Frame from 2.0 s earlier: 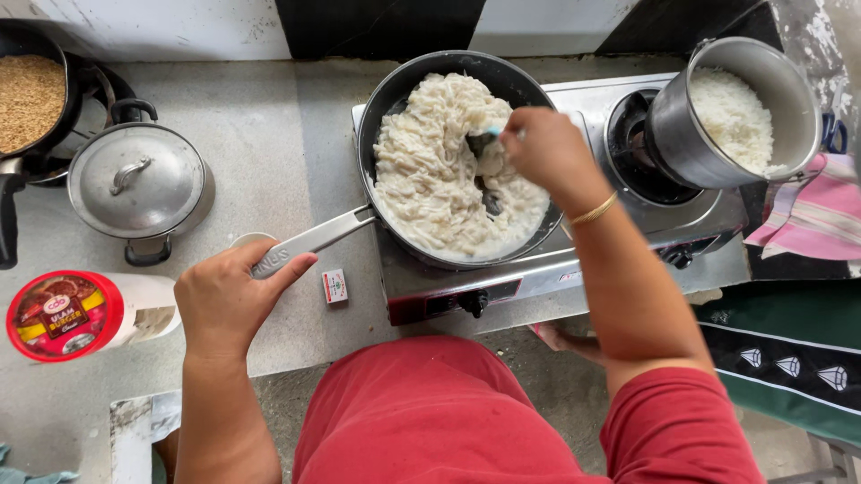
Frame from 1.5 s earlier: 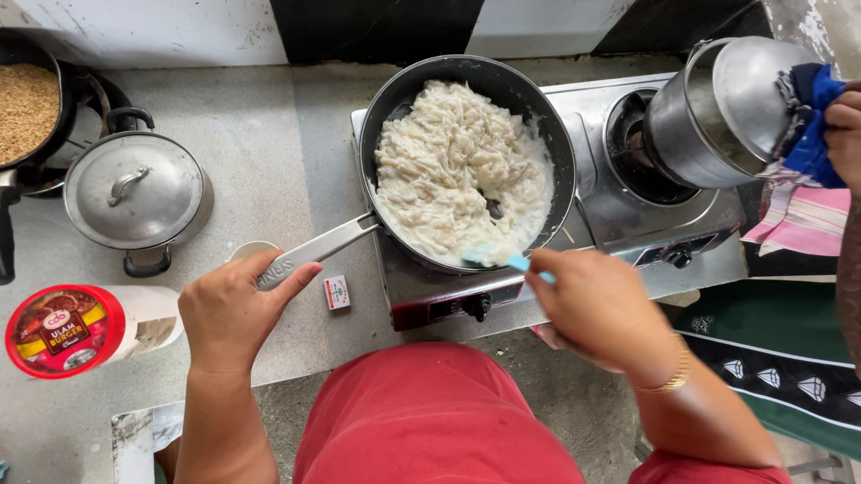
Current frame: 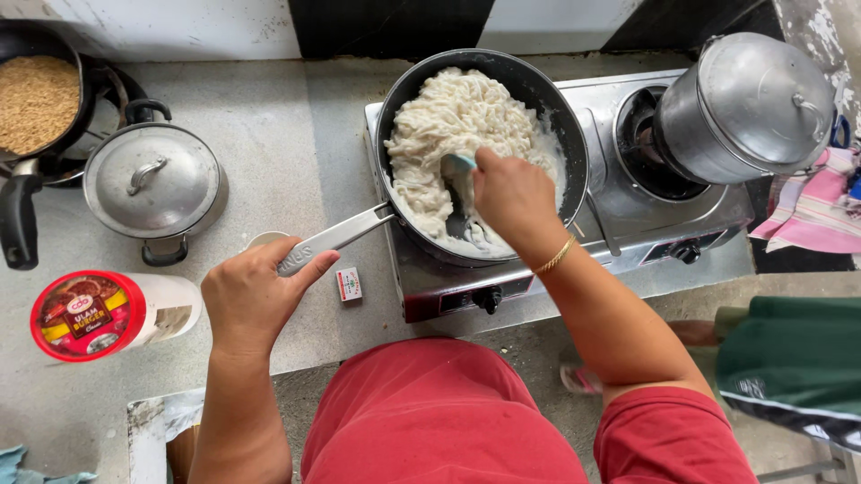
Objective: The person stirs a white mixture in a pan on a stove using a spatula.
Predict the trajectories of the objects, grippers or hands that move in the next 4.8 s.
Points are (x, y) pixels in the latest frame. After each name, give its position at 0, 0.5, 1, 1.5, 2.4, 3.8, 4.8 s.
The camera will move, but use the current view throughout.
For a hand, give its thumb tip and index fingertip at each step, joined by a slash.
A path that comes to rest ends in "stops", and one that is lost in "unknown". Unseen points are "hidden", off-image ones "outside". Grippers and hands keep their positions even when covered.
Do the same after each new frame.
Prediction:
light blue spatula: (460, 164) (488, 216) (495, 151) (467, 237) (519, 153) (507, 154) (474, 88)
black frying pan with silver handle: (480, 157) (479, 152) (479, 153) (478, 148) (487, 158) (491, 171) (496, 174)
right hand: (475, 168)/(485, 166) (514, 245)/(517, 241) (503, 157)/(515, 157) (490, 256)/(504, 257) (544, 177)/(557, 178) (543, 147)/(549, 149) (499, 84)/(498, 79)

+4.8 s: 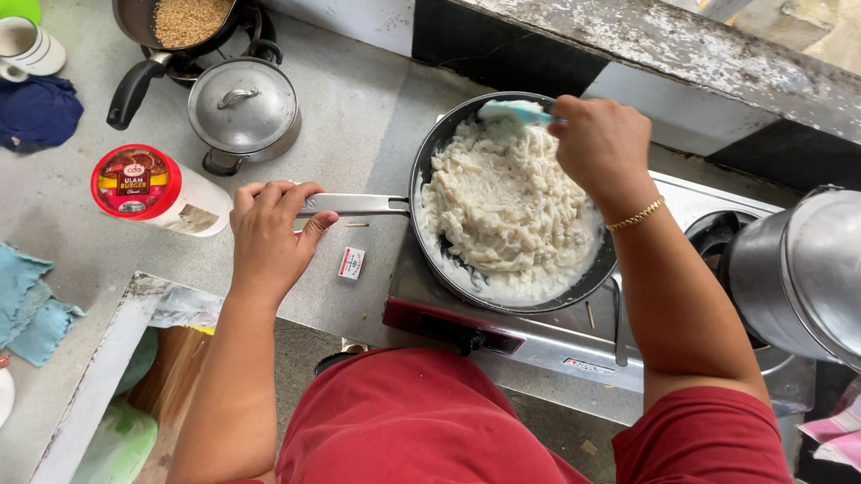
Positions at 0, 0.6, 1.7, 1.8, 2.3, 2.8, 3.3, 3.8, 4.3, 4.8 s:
light blue spatula: (525, 114) (453, 206) (478, 232) (468, 239) (529, 237) (533, 259) (531, 242) (574, 218) (591, 174) (528, 177)
black frying pan with silver handle: (514, 202) (519, 197) (517, 181) (513, 175) (496, 157) (490, 155) (489, 155) (493, 157) (499, 168) (500, 175)
left hand: (339, 219)/(318, 193) (342, 211)/(321, 189) (341, 206)/(319, 187) (336, 204)/(319, 182) (330, 202)/(317, 169) stops
right hand: (549, 118)/(551, 114) (515, 215)/(499, 213) (516, 271)/(503, 234) (511, 281)/(498, 246) (578, 264)/(560, 248) (578, 256)/(579, 266) (587, 235)/(581, 251) (615, 204)/(620, 212) (596, 175)/(621, 182) (553, 216)/(545, 211)

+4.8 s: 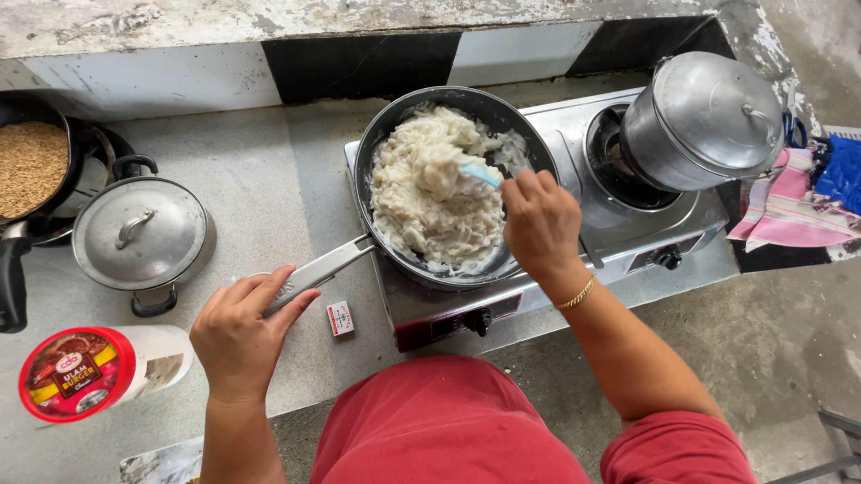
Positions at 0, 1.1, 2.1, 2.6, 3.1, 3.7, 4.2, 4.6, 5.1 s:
light blue spatula: (478, 175) (499, 195) (490, 194) (529, 162) (489, 131) (491, 164) (533, 196) (536, 188) (474, 169)
black frying pan with silver handle: (456, 186) (475, 197) (474, 194) (470, 192) (477, 195) (476, 198) (479, 196) (475, 196) (465, 196)
left hand: (315, 294)/(288, 270) (324, 306)/(302, 276) (328, 302)/(293, 277) (334, 299)/(289, 279) (332, 308)/(292, 290) (334, 307)/(289, 285) (336, 306)/(282, 283) (330, 305)/(292, 283) (320, 301)/(289, 281)
right hand: (515, 197)/(507, 196) (551, 221)/(538, 209) (543, 232)/(531, 215) (562, 193)/(555, 180) (523, 136)/(512, 136) (519, 165)/(498, 164) (593, 202)/(567, 194) (592, 205)/(582, 187) (510, 169)/(507, 176)

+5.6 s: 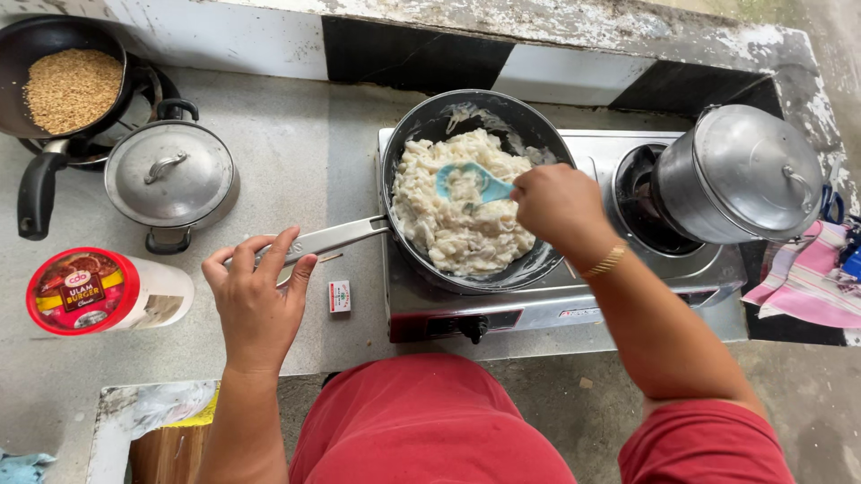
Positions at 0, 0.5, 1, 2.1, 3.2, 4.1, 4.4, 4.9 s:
light blue spatula: (478, 184) (542, 141) (492, 153) (531, 210) (441, 154) (533, 210) (569, 186) (497, 202)
black frying pan with silver handle: (479, 191) (483, 188) (494, 196) (493, 196) (490, 207) (498, 204) (495, 199) (478, 194)
left hand: (318, 262)/(297, 235) (316, 261)/(293, 234) (322, 268)/(301, 236) (321, 268)/(297, 239) (316, 260)/(296, 233) (320, 256)/(295, 226) (315, 251)/(292, 225) (303, 247)/(282, 219)
right hand: (518, 198)/(519, 202) (587, 154)/(584, 155) (502, 148)/(493, 147) (574, 225)/(578, 214) (455, 142)/(451, 150) (598, 198)/(561, 201) (659, 197)/(628, 191) (531, 206)/(543, 211)

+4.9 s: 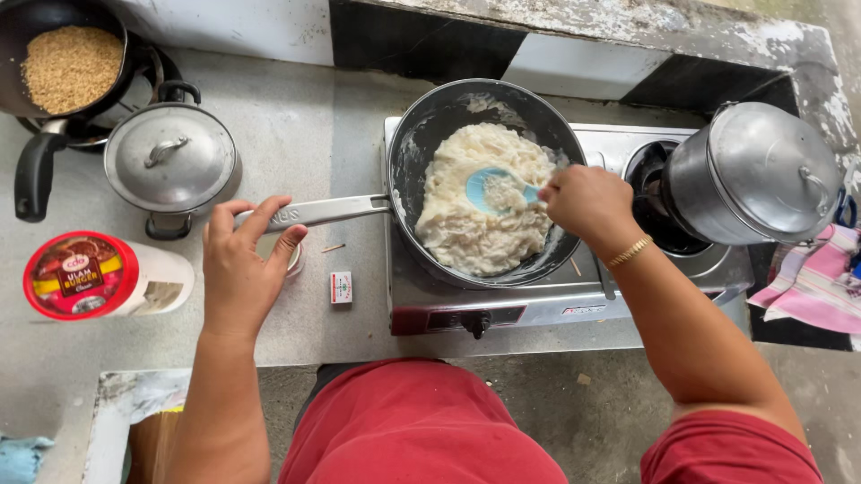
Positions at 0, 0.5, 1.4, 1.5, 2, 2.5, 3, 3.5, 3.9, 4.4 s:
light blue spatula: (504, 191) (511, 150) (589, 81) (514, 153) (512, 163) (521, 167) (557, 129) (535, 144) (502, 164) (534, 171)
right hand: (540, 196)/(551, 202) (549, 153)/(560, 162) (609, 197)/(604, 184) (553, 202)/(550, 189) (546, 209)/(545, 204) (557, 210)/(557, 203) (590, 172)/(590, 164) (543, 151)/(537, 144) (555, 206)/(526, 178) (571, 193)/(576, 188)

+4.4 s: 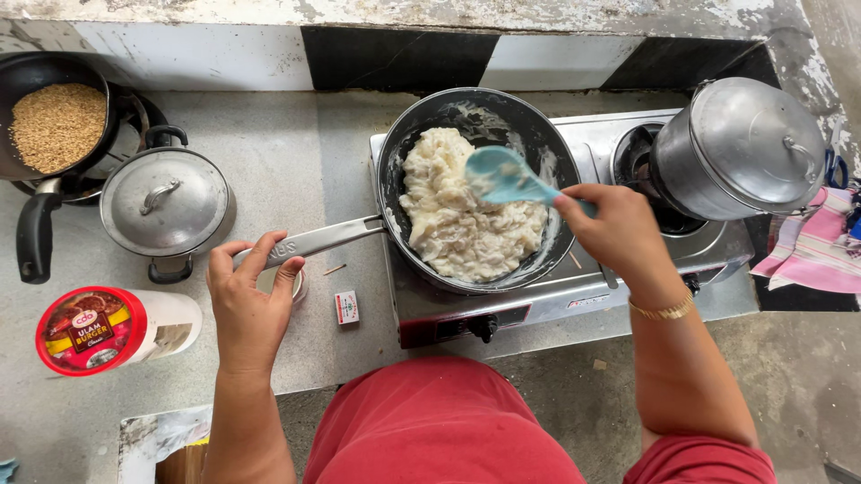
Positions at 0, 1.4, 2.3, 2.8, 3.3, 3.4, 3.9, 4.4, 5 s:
light blue spatula: (518, 181) (513, 134) (490, 194) (567, 183) (482, 181) (472, 172) (429, 179) (506, 168) (537, 223)
black frying pan with silver handle: (478, 190) (475, 196) (488, 204) (490, 202) (481, 203) (479, 201) (473, 199) (462, 190) (461, 182)
right hand: (556, 201)/(561, 194) (552, 151)/(550, 154) (548, 183)/(523, 192) (627, 207)/(616, 190) (518, 185)/(535, 183) (510, 170)/(520, 167) (468, 178)/(490, 180) (541, 169)/(570, 163) (568, 222)/(575, 223)

